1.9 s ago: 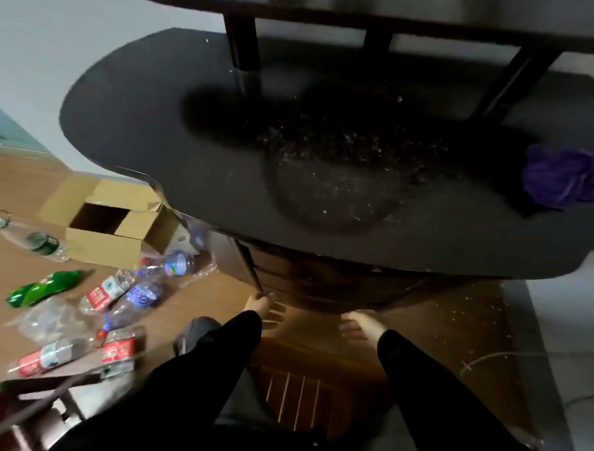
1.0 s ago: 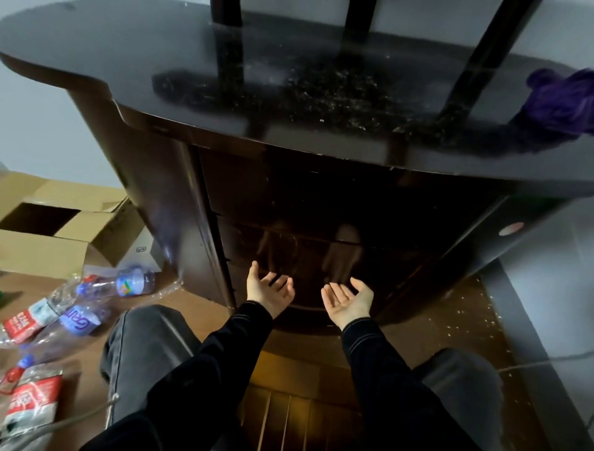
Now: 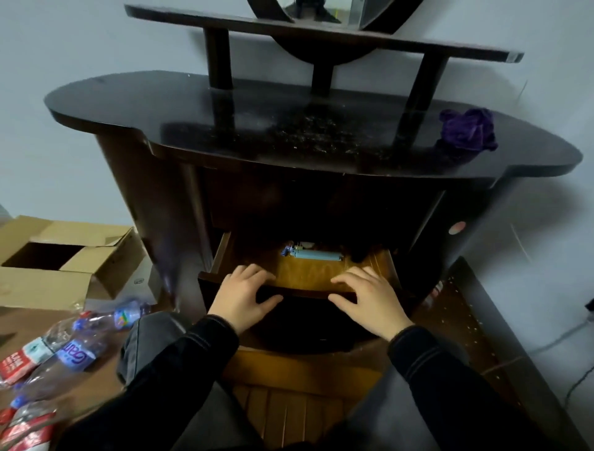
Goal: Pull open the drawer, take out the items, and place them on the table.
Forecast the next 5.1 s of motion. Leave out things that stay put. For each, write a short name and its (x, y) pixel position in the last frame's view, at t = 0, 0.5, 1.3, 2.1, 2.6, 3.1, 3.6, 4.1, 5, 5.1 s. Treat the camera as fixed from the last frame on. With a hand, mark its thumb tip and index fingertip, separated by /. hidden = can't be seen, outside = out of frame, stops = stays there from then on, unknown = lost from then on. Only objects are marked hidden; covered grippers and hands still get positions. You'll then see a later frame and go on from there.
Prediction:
wooden drawer: (304, 277) (307, 280) (306, 324) (308, 312) stops
light blue sealing clip: (317, 257) (317, 257) (317, 257) (317, 257) (311, 307) (320, 315) (324, 291) (296, 160) (295, 122) (294, 124)
light blue sealing clip: (318, 252) (318, 252) (318, 252) (318, 252) (316, 303) (326, 272) (340, 259) (369, 171) (317, 127) (318, 124)
left hand: (279, 295)/(274, 279) (284, 309)/(276, 297) (293, 394)/(275, 382) (290, 293)/(291, 297) (291, 302)/(293, 298) (302, 309)/(305, 295) (311, 289)/(306, 286) (288, 179)/(285, 183) (294, 112)/(287, 116) (295, 117)/(290, 121)
right hand: (331, 292)/(332, 278) (326, 311)/(330, 299) (332, 406)/(336, 393) (329, 297)/(326, 295) (321, 314)/(323, 302) (327, 287)/(334, 288) (343, 269)/(342, 273) (381, 181)/(377, 178) (325, 136)/(327, 119) (334, 138)/(331, 129)

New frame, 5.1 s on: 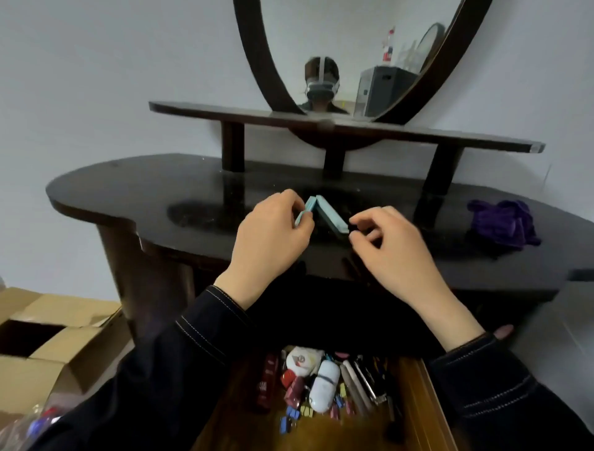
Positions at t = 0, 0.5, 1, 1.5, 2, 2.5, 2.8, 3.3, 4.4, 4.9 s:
taupe cosmetic stick: (353, 391) (353, 391) (353, 391) (352, 385) (295, 378) (299, 382) (326, 384) (306, 196) (304, 201) (309, 209)
cream cosmetic stick: (359, 386) (359, 386) (359, 386) (359, 386) (351, 375) (358, 379) (368, 391) (364, 220) (337, 208) (331, 208)
left hand: (308, 210)/(302, 213) (298, 382)/(302, 380) (305, 413)/(310, 408) (310, 416)/(313, 423) (305, 376)/(304, 394) (301, 397)/(301, 399) (327, 395)/(328, 395) (297, 207)/(294, 203) (305, 199)/(308, 204) (302, 211)/(315, 210)
right hand: (353, 232)/(350, 221) (368, 391)/(360, 389) (358, 395)/(366, 393) (356, 400)/(369, 414) (349, 386)/(351, 394) (361, 388)/(373, 395) (376, 398)/(381, 400) (403, 224)/(401, 221) (348, 206)/(352, 208) (330, 222)/(327, 212)

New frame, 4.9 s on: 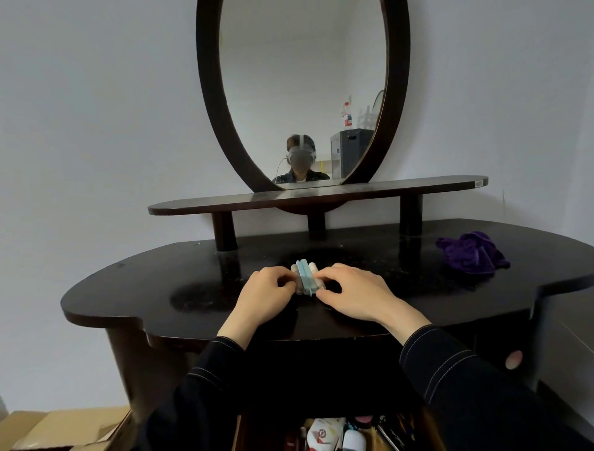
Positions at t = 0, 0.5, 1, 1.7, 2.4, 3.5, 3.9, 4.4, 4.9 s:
red pump bottle: outside outside outside outside (286, 448) outside (257, 255) (271, 246) (276, 249)
white oval device: (354, 441) (354, 441) (354, 441) outside outside (364, 434) (349, 251) (330, 270) (330, 271)
left hand: (289, 282)/(301, 278) (300, 350)/(308, 344) outside outside outside outside/(312, 446) (281, 253)/(268, 247) (282, 254)/(272, 249) (281, 282)/(260, 257)
right hand: (315, 287)/(312, 278) (363, 346)/(350, 341) outside/(363, 450) outside/(346, 445) outside/(353, 428) (373, 445)/(355, 415) (352, 255)/(353, 249) (330, 280)/(330, 266) (334, 277)/(338, 260)

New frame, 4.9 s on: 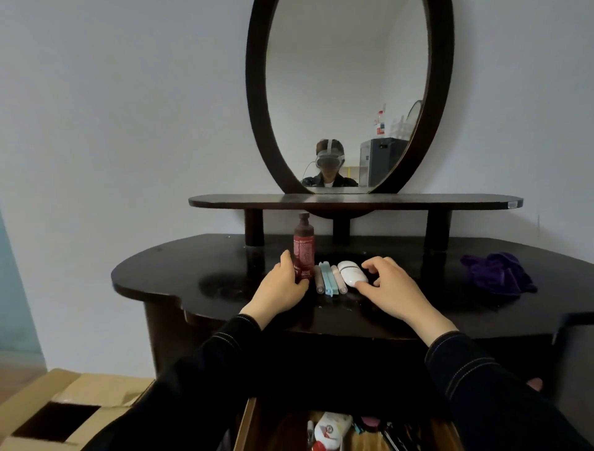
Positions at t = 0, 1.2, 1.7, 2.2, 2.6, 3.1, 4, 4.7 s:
white bottle with red cap: (331, 431) (331, 431) (331, 431) (331, 431) (334, 431) (332, 425) outside (310, 449)
black and silver stapler: hidden (391, 442) (395, 447) (383, 446) (380, 449) (381, 448) (379, 449) (392, 414)
left hand: (306, 279)/(288, 254) outside outside (316, 444)/(311, 434) (335, 448)/(324, 416) (322, 434)/(317, 419) (323, 417)/(341, 432) (336, 420)/(329, 419)
right hand: (356, 280)/(361, 265) outside/(397, 435) outside/(409, 448) (396, 440)/(400, 447) (389, 449)/outside (390, 448)/(392, 450) (391, 440)/(391, 446) (394, 393)/(392, 396)

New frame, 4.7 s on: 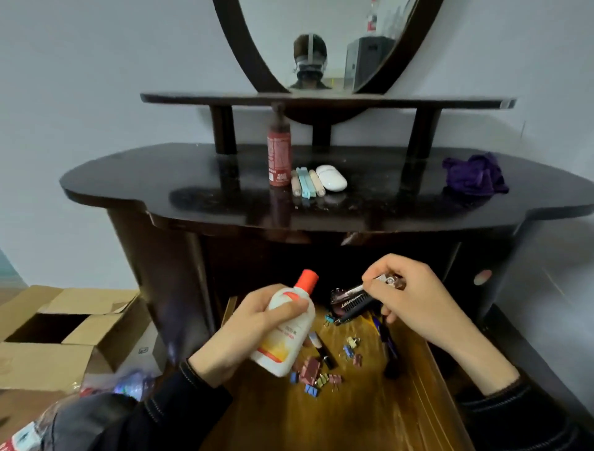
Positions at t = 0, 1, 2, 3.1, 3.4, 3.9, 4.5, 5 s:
white bottle with red cap: (286, 327) (263, 184) (255, 178) stops
black and silver stapler: (362, 298) (367, 183) (355, 181) stops
small pink binder clip: (335, 379) hidden hidden hidden (339, 355) (313, 375) stops
small pink binder clip: (357, 360) (357, 360) (357, 360) (357, 360) (357, 360) (357, 360) (355, 368) (326, 361)
left hand: (310, 303)/(304, 305) (272, 169)/(259, 169) (260, 191)/(261, 189) (317, 355)/(326, 362) (322, 351)/(327, 363) (323, 359)/(327, 369) (325, 362)/(331, 371) (320, 354)/(331, 369)
right hand: (365, 280)/(364, 283) (374, 174)/(376, 179) (376, 194)/(373, 193) (335, 380)/(337, 373) (340, 348)/(341, 351) (359, 335)/(356, 332) (352, 365)/(355, 365) (330, 354)/(329, 357)

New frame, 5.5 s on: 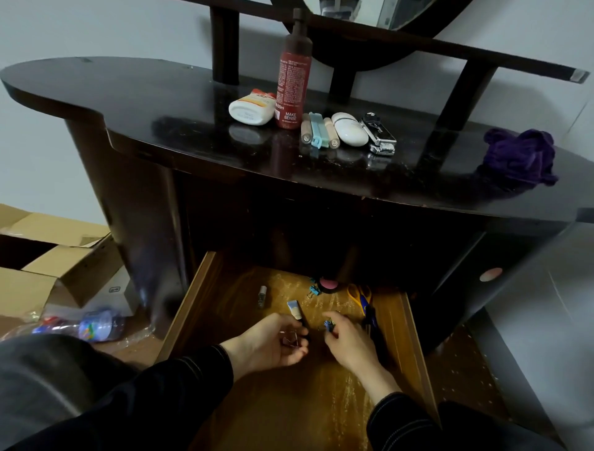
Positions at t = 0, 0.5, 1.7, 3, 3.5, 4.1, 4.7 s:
small tube with black cap: (297, 313) (297, 313) (297, 313) (319, 312) (394, 235) (420, 146) (424, 155)
small pink binder clip: (293, 338) (291, 337) (292, 340) hidden hidden hidden (376, 157)
small blue binder clip: (329, 325) (313, 327) (282, 352) (270, 323) hidden hidden (341, 148)
small yellow binder clip: hidden hidden (329, 321) (278, 315) (305, 253) (333, 203) (358, 157)
left hand: (302, 328)/(308, 337) (292, 318)/(305, 333) (296, 324)/(306, 341) (290, 305)/(290, 314) (356, 247)/(332, 278) (397, 170)/(396, 150) (360, 165)/(353, 138)
right hand: (326, 328)/(324, 307) (315, 324)/(312, 323) (329, 317)/(323, 315) (320, 311)/(327, 315) (433, 219)/(425, 216) (403, 168)/(418, 162) (436, 195)/(429, 186)

